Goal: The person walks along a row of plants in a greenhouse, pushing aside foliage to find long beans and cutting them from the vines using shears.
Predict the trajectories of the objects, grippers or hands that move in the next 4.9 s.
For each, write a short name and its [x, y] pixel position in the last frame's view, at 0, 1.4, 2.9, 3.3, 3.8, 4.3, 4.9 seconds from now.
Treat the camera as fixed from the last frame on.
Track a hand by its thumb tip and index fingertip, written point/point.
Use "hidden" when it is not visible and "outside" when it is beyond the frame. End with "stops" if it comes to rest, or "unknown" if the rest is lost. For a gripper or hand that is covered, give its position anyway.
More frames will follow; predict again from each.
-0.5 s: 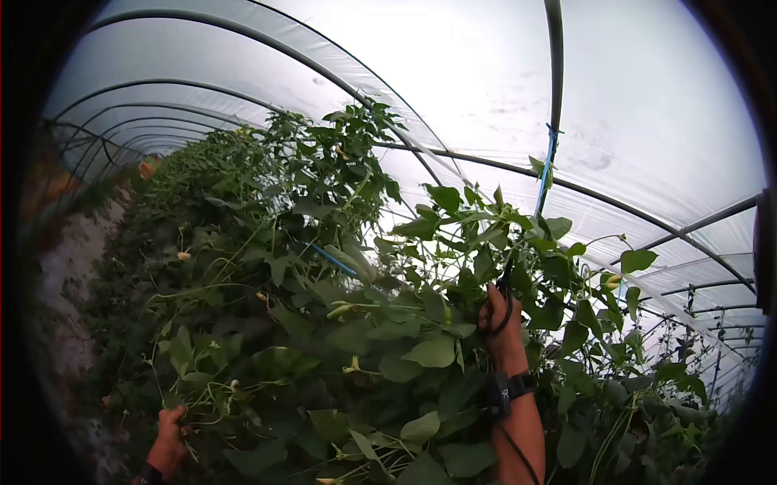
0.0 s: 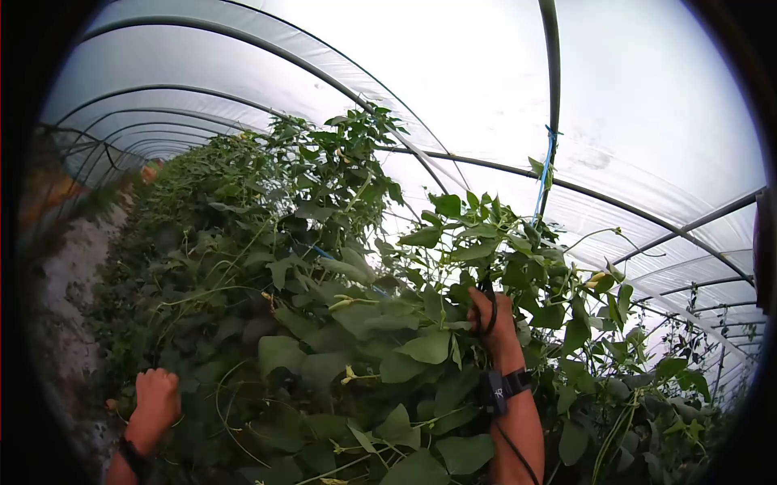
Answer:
black shears: [488, 297] [480, 315] [438, 347] [391, 361] [405, 379] [479, 251] [459, 318]
leafy bean vine sprig: [176, 370] [185, 424] hidden hidden hidden hidden hidden
thin green vine stem: hidden hidden [310, 282] [311, 311] [291, 316] [215, 367] [178, 449]
left hand: [172, 401]/[171, 393] [161, 431]/[164, 430] [290, 276]/[296, 296] [284, 310]/[292, 330] [252, 325]/[261, 343] [187, 376]/[195, 392] [169, 460]/[176, 468]
right hand: [473, 289]/[474, 310] [467, 310]/[466, 323] [418, 346]/[433, 358] [383, 345]/[375, 374] [395, 373]/[397, 398] [495, 230]/[465, 256] [459, 296]/[439, 320]

